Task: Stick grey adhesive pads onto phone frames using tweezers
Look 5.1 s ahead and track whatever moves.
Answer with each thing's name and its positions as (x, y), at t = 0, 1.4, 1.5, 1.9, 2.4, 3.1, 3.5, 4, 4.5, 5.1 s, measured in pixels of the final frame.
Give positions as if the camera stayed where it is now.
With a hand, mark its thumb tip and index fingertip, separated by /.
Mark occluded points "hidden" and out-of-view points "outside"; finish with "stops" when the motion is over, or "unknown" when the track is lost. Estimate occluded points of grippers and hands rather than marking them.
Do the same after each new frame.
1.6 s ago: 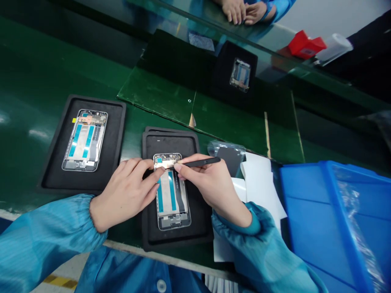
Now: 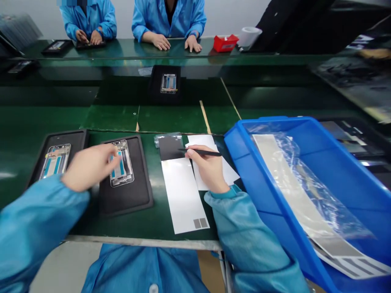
black tweezers: (202, 152) (187, 164) (187, 164) (187, 163) (195, 159) (166, 164) (148, 166) (141, 156) (132, 155) (131, 155)
small grey adhesive pad: hidden (165, 163) (165, 163) (165, 163) (166, 161) (136, 172) (124, 174) (119, 164) (116, 164) (116, 164)
left hand: (118, 157)/(112, 159) (165, 163)/(166, 164) (165, 163)/(166, 164) (165, 163)/(167, 164) (158, 164)/(167, 160) (135, 171)/(136, 173) (122, 171)/(125, 174) (118, 181)/(117, 173) (120, 191)/(119, 186) (114, 183)/(113, 173)
right hand: (188, 150)/(188, 147) (175, 164)/(174, 161) (175, 163)/(174, 161) (176, 164)/(175, 161) (182, 157)/(182, 156) (151, 168)/(152, 163) (136, 170)/(137, 165) (128, 159)/(132, 156) (119, 159)/(126, 159) (118, 160)/(126, 159)

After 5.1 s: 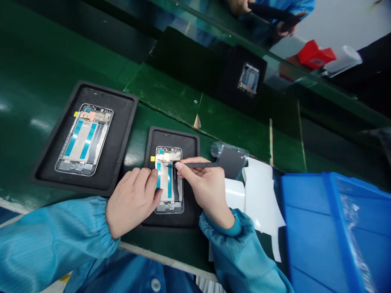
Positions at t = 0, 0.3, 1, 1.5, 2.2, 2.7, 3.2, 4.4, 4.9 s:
black tweezers: (197, 164) (197, 164) (197, 165) (197, 164) (195, 167) (231, 175) (296, 181) (294, 189) (292, 188)
left hand: (157, 188)/(157, 172) (157, 187)/(157, 172) (159, 188)/(157, 170) (160, 188)/(162, 166) (161, 188)/(165, 165) (161, 188)/(166, 168) (168, 188)/(171, 176) (248, 160)/(241, 159) (248, 161)/(241, 159)
right hand: (176, 163)/(180, 162) (176, 163)/(181, 163) (176, 163)/(180, 163) (175, 163)/(179, 163) (177, 165)/(181, 163) (210, 169)/(214, 166) (284, 172)/(284, 168) (281, 180)/(280, 173) (278, 179)/(277, 172)

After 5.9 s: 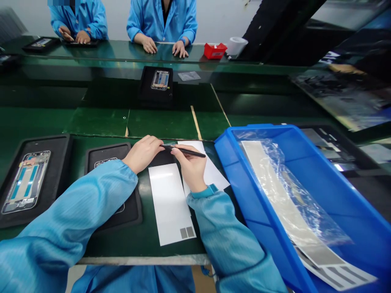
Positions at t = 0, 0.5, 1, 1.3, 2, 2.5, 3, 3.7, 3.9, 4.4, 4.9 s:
black tweezers: (186, 151) (165, 157) (116, 157) (116, 157) (116, 158) (116, 158) (128, 154) (182, 157) (184, 159) stops
black foam tray with phone frame: (114, 186) (114, 186) (114, 186) (114, 186) (114, 186) (114, 186) (114, 186) (35, 182) (20, 183) stops
black foam tray with phone frame: (157, 82) (157, 82) (157, 82) (157, 82) (157, 82) (157, 82) (157, 82) (157, 82) (157, 82) (161, 80) (138, 100)
black foam tray with phone frame: hidden hidden hidden hidden hidden hidden hidden hidden hidden (158, 93) (137, 113)
left hand: (162, 148)/(161, 145) (96, 173)/(101, 164) (100, 184)/(101, 170) (101, 184)/(102, 170) (101, 184)/(102, 171) (101, 184)/(103, 170) (101, 186)/(105, 169) (25, 159)/(26, 161) (114, 129)/(114, 127) (165, 113)/(161, 106) unknown
right hand: (173, 149)/(175, 145) (151, 157)/(154, 155) (100, 162)/(108, 162) (101, 162)/(109, 163) (101, 163)/(108, 163) (100, 163)/(109, 163) (114, 159)/(120, 157) (170, 157)/(171, 155) (173, 156)/(172, 155) stops

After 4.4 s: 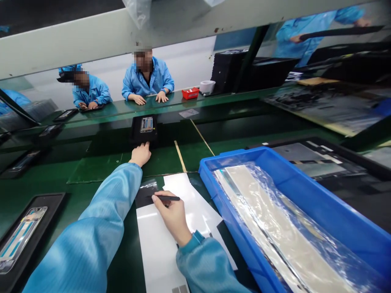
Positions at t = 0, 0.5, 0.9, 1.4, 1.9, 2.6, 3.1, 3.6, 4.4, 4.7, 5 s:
black tweezers: (165, 198) (166, 196) (164, 196) (170, 195) (173, 194) (172, 193) (166, 198) (165, 200) (142, 203) (102, 225) (99, 227)
black foam tray with phone frame: (145, 128) (126, 146) (107, 166) (94, 171) (92, 199) (86, 269) stops
black foam tray with phone frame: (145, 137) (128, 156) (111, 175) (100, 179) hidden hidden hidden hidden hidden hidden hidden
right hand: (154, 196)/(154, 194) (154, 195)/(155, 194) (153, 194)/(156, 192) (156, 191)/(160, 190) (160, 190)/(163, 186) (158, 192)/(162, 187) (154, 197)/(156, 193) (153, 198)/(155, 194) (132, 204)/(137, 201) (87, 233)/(95, 228) (84, 235)/(92, 232)

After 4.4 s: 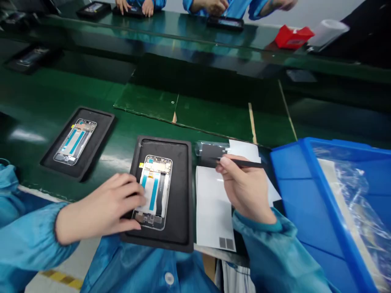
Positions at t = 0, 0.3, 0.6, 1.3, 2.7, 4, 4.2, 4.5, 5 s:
black tweezers: (239, 163) (188, 168) (181, 168) (180, 167) (278, 247) (271, 271) outside (286, 271) (213, 220)
small grey adhesive pad: hidden hidden hidden hidden (224, 243) (232, 247) (250, 259) (218, 245) (164, 211)
left hand: (141, 220)/(146, 203) (159, 230)/(158, 219) (148, 193)/(150, 179) (146, 188)/(150, 170) (192, 206)/(190, 205) (224, 226)/(218, 222) (231, 227)/(222, 224) (216, 236)/(210, 235) (158, 207)/(157, 215)
right hand: (220, 158)/(223, 157) (167, 169)/(172, 167) (160, 169)/(165, 169) (159, 167)/(163, 166) (245, 232)/(251, 230) (244, 258)/(249, 258) (268, 265)/(277, 267) (239, 250)/(249, 253) (183, 215)/(188, 209)

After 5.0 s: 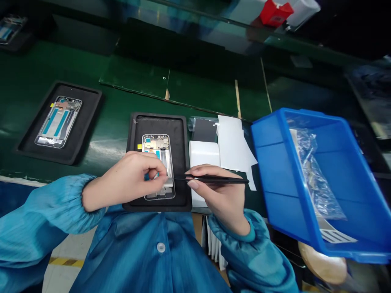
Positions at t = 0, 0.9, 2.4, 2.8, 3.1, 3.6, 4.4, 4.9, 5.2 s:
black tweezers: (214, 179) (183, 151) (182, 148) (181, 149) (190, 147) (212, 175) (227, 190) (248, 196) (259, 199)
black foam tray with phone frame: (158, 163) (158, 163) (158, 163) (158, 163) (158, 163) (158, 163) (77, 115) (59, 114) (59, 114)
small grey adhesive pad: (169, 179) (151, 154) (152, 153) (153, 153) (154, 154) (154, 154) hidden hidden hidden
left hand: (162, 176)/(162, 184) (142, 156)/(144, 154) (144, 159)/(147, 153) (144, 161)/(151, 153) (144, 164)/(153, 153) (143, 170)/(151, 156) (46, 105)/(45, 101) (132, 116)/(130, 108) (215, 179)/(215, 174)
right hand: (187, 180)/(191, 174) (162, 152)/(165, 151) (161, 150)/(164, 149) (161, 150)/(163, 149) (168, 149)/(170, 147) (189, 172)/(191, 169) (205, 186)/(206, 182) unknown

